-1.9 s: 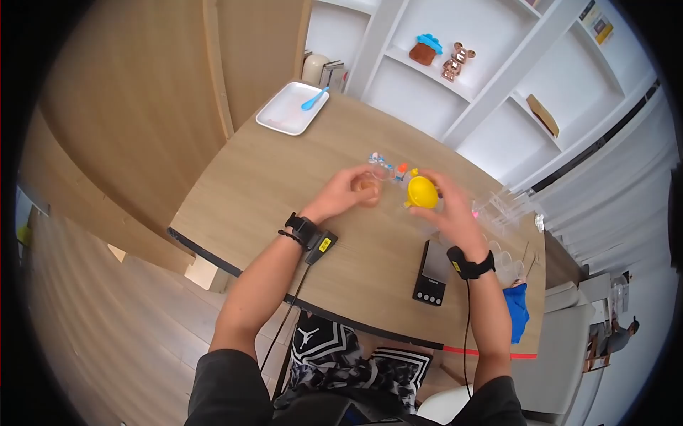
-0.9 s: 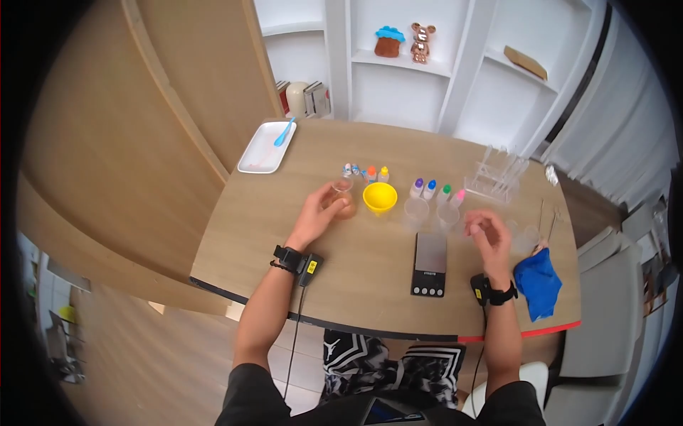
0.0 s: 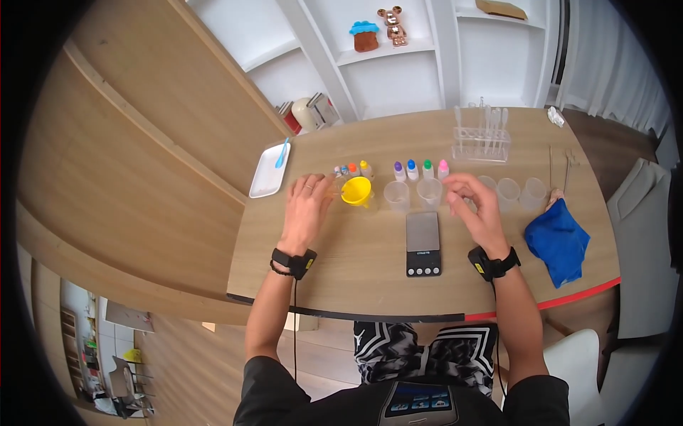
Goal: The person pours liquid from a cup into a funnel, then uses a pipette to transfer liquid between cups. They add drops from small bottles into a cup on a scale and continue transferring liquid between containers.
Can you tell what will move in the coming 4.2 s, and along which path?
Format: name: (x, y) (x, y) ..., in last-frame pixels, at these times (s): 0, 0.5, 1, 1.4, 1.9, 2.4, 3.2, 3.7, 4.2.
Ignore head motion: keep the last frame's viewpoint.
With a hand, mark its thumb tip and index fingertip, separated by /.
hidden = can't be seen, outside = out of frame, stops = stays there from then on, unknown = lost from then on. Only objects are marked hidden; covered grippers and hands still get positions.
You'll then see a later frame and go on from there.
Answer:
yellow funnel: (356, 191) (356, 191) (356, 191) (356, 191) (356, 191) (356, 191) (356, 191) (353, 177) (343, 161)
left hand: (330, 198)/(333, 175) (329, 194)/(336, 171) (329, 192)/(340, 169) (329, 189)/(343, 169) (331, 191)/(346, 169) (327, 189)/(323, 173) (331, 202)/(330, 186) stops
right hand: (451, 196)/(446, 184) (450, 197)/(445, 184) (450, 198)/(446, 185) (449, 198)/(445, 185) (449, 198)/(445, 186) (450, 197)/(445, 186) (355, 207)/(338, 172) (346, 200)/(330, 169) (333, 183)/(324, 153)

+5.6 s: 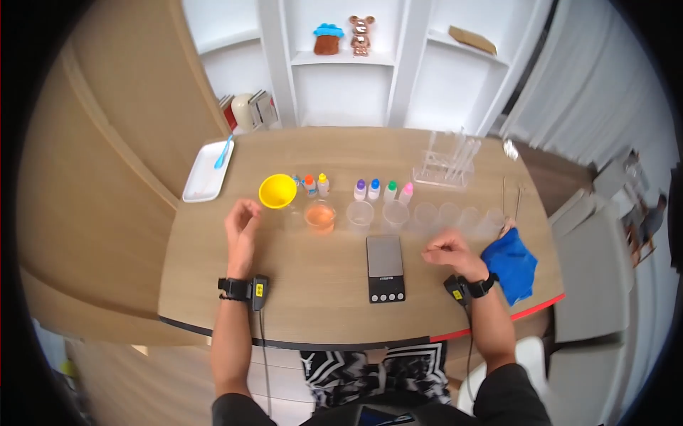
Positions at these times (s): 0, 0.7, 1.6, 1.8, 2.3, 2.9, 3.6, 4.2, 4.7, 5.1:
clear test tube: (452, 163) (452, 163) (452, 163) (454, 157) (467, 139) (383, 267) (572, 190) (513, 213) (541, 207) (497, 222)
thin clear stirring rod: (456, 153) (456, 153) (456, 153) (460, 147) (472, 132) (386, 258) (581, 189) (496, 215) stops
left hand: (258, 215)/(259, 209) (380, 265)/(377, 270) (358, 264)/(359, 265) (357, 263)/(359, 264) (354, 264)/(356, 264) (366, 271)/(373, 257) (370, 267)/(376, 264) stops
right hand: (425, 257)/(450, 251) (423, 257)/(448, 254) (469, 142)/(471, 128) (457, 139)/(460, 135) (483, 113)/(484, 115) (397, 247)/(392, 245) (607, 186)/(589, 181) (511, 199)/(506, 201) (536, 204)/(537, 196) (379, 265)/(368, 248)

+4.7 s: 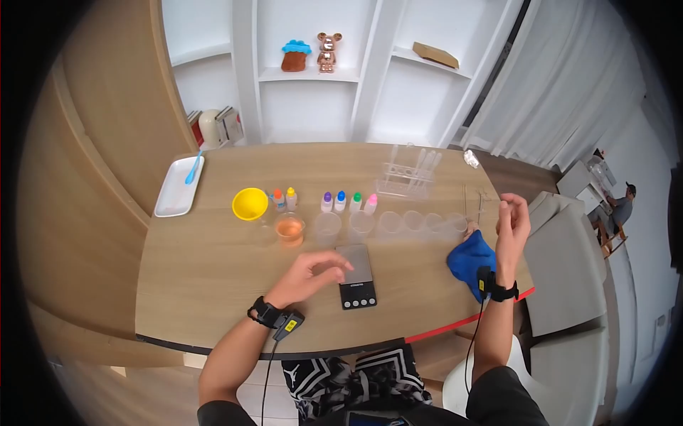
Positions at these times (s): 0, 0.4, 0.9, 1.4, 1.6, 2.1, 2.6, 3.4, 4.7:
clear glass beaker: (289, 229) (289, 229) (289, 229) (289, 229) (291, 233) (288, 232) (298, 240) (347, 246) (351, 247)
clear test tube: (502, 208) (459, 225) (393, 248) (395, 249) (389, 246) (385, 245) (375, 258) (369, 263) (374, 268)
left hand: (341, 273)/(347, 271) (338, 274)/(347, 270) (323, 260)/(327, 252) (288, 262)/(276, 235) (295, 253)/(276, 222) (301, 243)/(289, 220) (311, 254)/(296, 223) (355, 267)/(353, 227) (357, 265)/(358, 226)
right hand: (496, 205)/(497, 198) (351, 269)/(340, 254) (412, 225)/(404, 221) (410, 229)/(402, 227) (404, 234)/(397, 232) (399, 241)/(390, 234) (383, 257)/(380, 249) (381, 266)/(374, 256) (380, 268)/(375, 257)

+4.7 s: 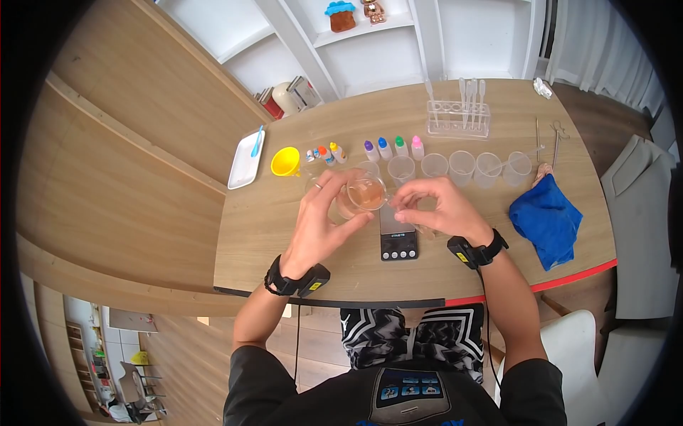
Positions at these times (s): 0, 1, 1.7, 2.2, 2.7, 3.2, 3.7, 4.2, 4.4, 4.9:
clear glass beaker: (364, 196) (364, 196) hidden hidden (342, 190) (330, 184) (334, 181) stops

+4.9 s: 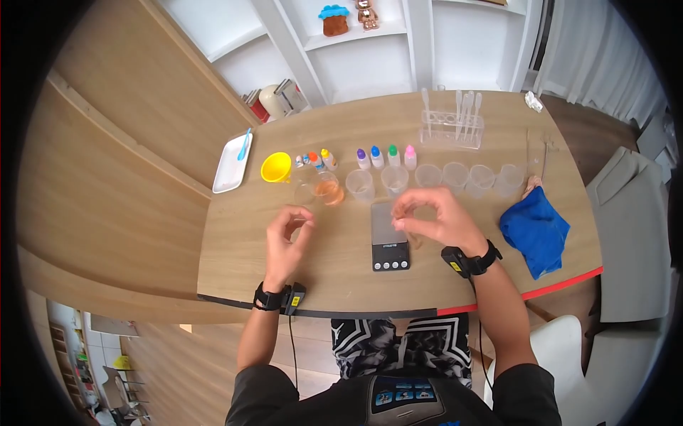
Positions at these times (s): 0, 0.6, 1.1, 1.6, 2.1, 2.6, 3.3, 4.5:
clear test tube: (407, 228) (389, 228) (363, 214) (357, 203) (348, 206) (351, 218) (350, 215) (347, 213)
small dropper bottle with pink neck: (410, 159) (410, 159) (410, 159) (411, 161) (405, 175) (377, 213) (373, 216) (369, 216)
pink bottle cap: (410, 150) (410, 150) (410, 150) (411, 152) (401, 162) (367, 197) stops
left hand: (310, 225)/(310, 217) (392, 253)/(404, 227) (364, 222)/(368, 225) (361, 214)/(360, 221) (362, 216)/(363, 203) (372, 227)/(359, 228) (368, 224)/(370, 225) (364, 224)/(376, 216)
right hand: (400, 226)/(399, 218) (392, 237)/(386, 221) (411, 176)/(409, 164) (404, 153)/(406, 147) (389, 158)/(402, 156) (363, 203)/(370, 191) (369, 205)/(373, 198) (381, 200)/(362, 193)

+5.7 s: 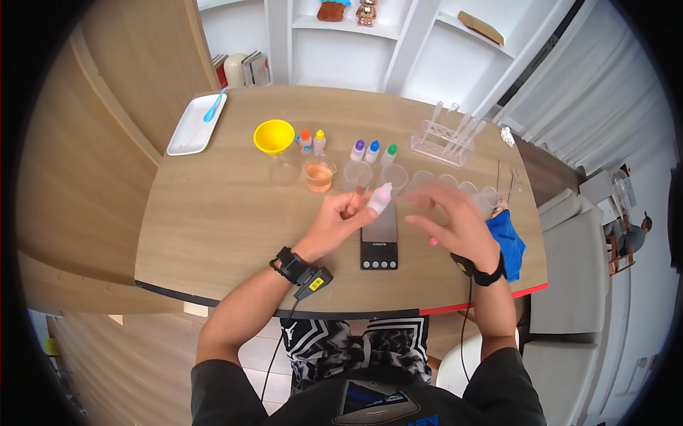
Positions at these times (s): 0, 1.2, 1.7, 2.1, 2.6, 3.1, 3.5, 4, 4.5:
clear test tube: (355, 200) (373, 202) (376, 204) (376, 204) (368, 200) (358, 200) (357, 198) stops
small dropper bottle with pink neck: (379, 199) (406, 182) (406, 187) (406, 188) (398, 185) (383, 209) (385, 202) stops
pink bottle cap: (433, 242) (433, 242) (433, 242) (433, 242) (433, 242) (433, 242) (433, 242) (431, 239) (402, 187)
left hand: (375, 211)/(352, 220) (368, 202)/(383, 221) (371, 204)/(380, 225) (373, 205)/(381, 225) (366, 201)/(379, 219) (374, 213)/(376, 193) (374, 213)/(378, 202) stops
right hand: (413, 221)/(412, 200) (415, 190)/(409, 169) (422, 189)/(411, 174) (422, 189)/(412, 175) (403, 192)/(398, 170) (390, 217)/(383, 198) (411, 211)/(410, 188) (433, 243)/(430, 238) (410, 189)/(403, 179)

